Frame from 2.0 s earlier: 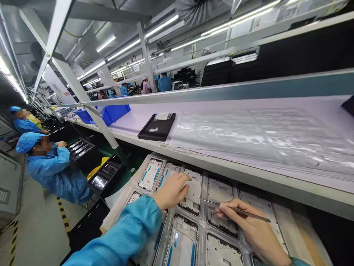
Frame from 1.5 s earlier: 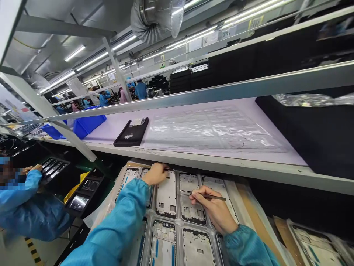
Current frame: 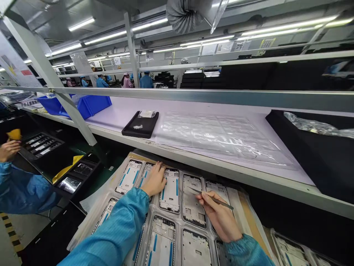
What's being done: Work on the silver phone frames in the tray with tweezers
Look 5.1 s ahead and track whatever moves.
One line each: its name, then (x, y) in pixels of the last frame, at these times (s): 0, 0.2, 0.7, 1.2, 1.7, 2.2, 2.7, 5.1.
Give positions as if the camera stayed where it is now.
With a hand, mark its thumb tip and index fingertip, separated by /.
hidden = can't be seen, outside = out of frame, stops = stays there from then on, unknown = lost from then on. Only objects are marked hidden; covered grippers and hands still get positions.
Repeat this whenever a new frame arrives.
metal tweezers: (211, 198) (203, 185) (184, 173) (186, 175) (184, 173) (190, 172) (190, 168) hidden
left hand: (163, 179)/(168, 168) (163, 182)/(168, 172) (167, 179)/(169, 170) (166, 181)/(170, 172) (167, 181)/(169, 172) (170, 179)/(169, 173) (139, 132)/(142, 132) (145, 213)/(140, 211)
right hand: (204, 193)/(203, 198) (189, 182)/(190, 188) (176, 171)/(178, 177) (177, 172)/(178, 177) (177, 172)/(178, 177) (181, 170)/(180, 174) (183, 166)/(179, 175) unknown

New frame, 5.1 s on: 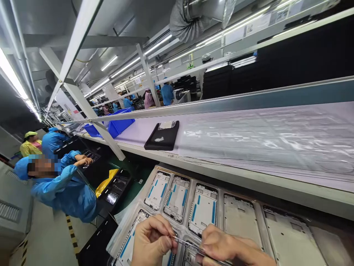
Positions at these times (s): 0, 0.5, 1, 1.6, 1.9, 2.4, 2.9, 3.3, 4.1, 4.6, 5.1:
metal tweezers: hidden outside (232, 256) (340, 252) (347, 254) outside outside (274, 211) (263, 209) (262, 208) (289, 212)
silver phone frame: (242, 220) (242, 220) (242, 220) (242, 220) outside (351, 265) (257, 237) (244, 241) stops

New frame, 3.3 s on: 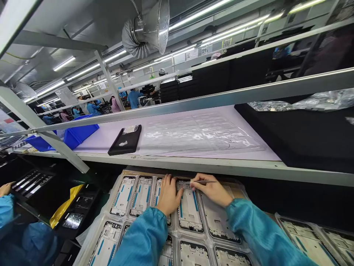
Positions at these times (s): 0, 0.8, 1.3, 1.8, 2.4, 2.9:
metal tweezers: (200, 182) (197, 183) (197, 183) (209, 180) (210, 186) (213, 184)
left hand: (180, 189)/(178, 179) (178, 190)/(180, 183) (177, 191)/(180, 184) (183, 193)/(180, 182) (183, 194)/(182, 184) (179, 194)/(182, 185)
right hand: (190, 181)/(194, 186) (188, 181)/(191, 186) (187, 182)/(189, 186) (195, 178)/(196, 181) (205, 185)/(201, 183) (209, 206)/(201, 192)

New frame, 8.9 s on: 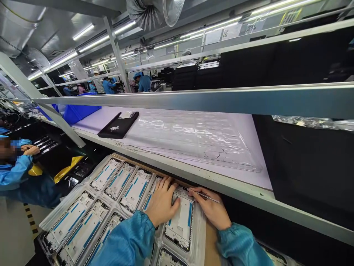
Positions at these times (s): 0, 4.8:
metal tweezers: (204, 196) (76, 228)
left hand: (177, 201)/(178, 186) (56, 210)/(68, 200)
right hand: (191, 190)/(188, 193) (64, 212)/(76, 214)

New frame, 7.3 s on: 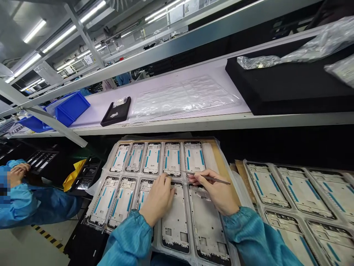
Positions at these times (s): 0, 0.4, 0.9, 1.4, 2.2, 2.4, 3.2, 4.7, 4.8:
metal tweezers: (209, 178) (209, 179) (208, 179) (209, 179) (213, 181) (212, 180) (208, 182) (192, 196) (192, 196)
left hand: (171, 190)/(174, 183) (173, 194)/(174, 182) (169, 199)/(170, 184) (166, 199)/(170, 188) (173, 192)/(171, 179) (170, 187)/(171, 183) (167, 194)/(169, 182) (166, 204)/(172, 191) (168, 204)/(172, 190)
right hand: (195, 174)/(194, 178) (195, 175)/(194, 178) (194, 176)/(193, 178) (197, 176)/(195, 179) (197, 176)/(195, 178) (196, 176)/(195, 179) (190, 179)/(190, 182) (179, 194)/(180, 199) (179, 194)/(180, 199)

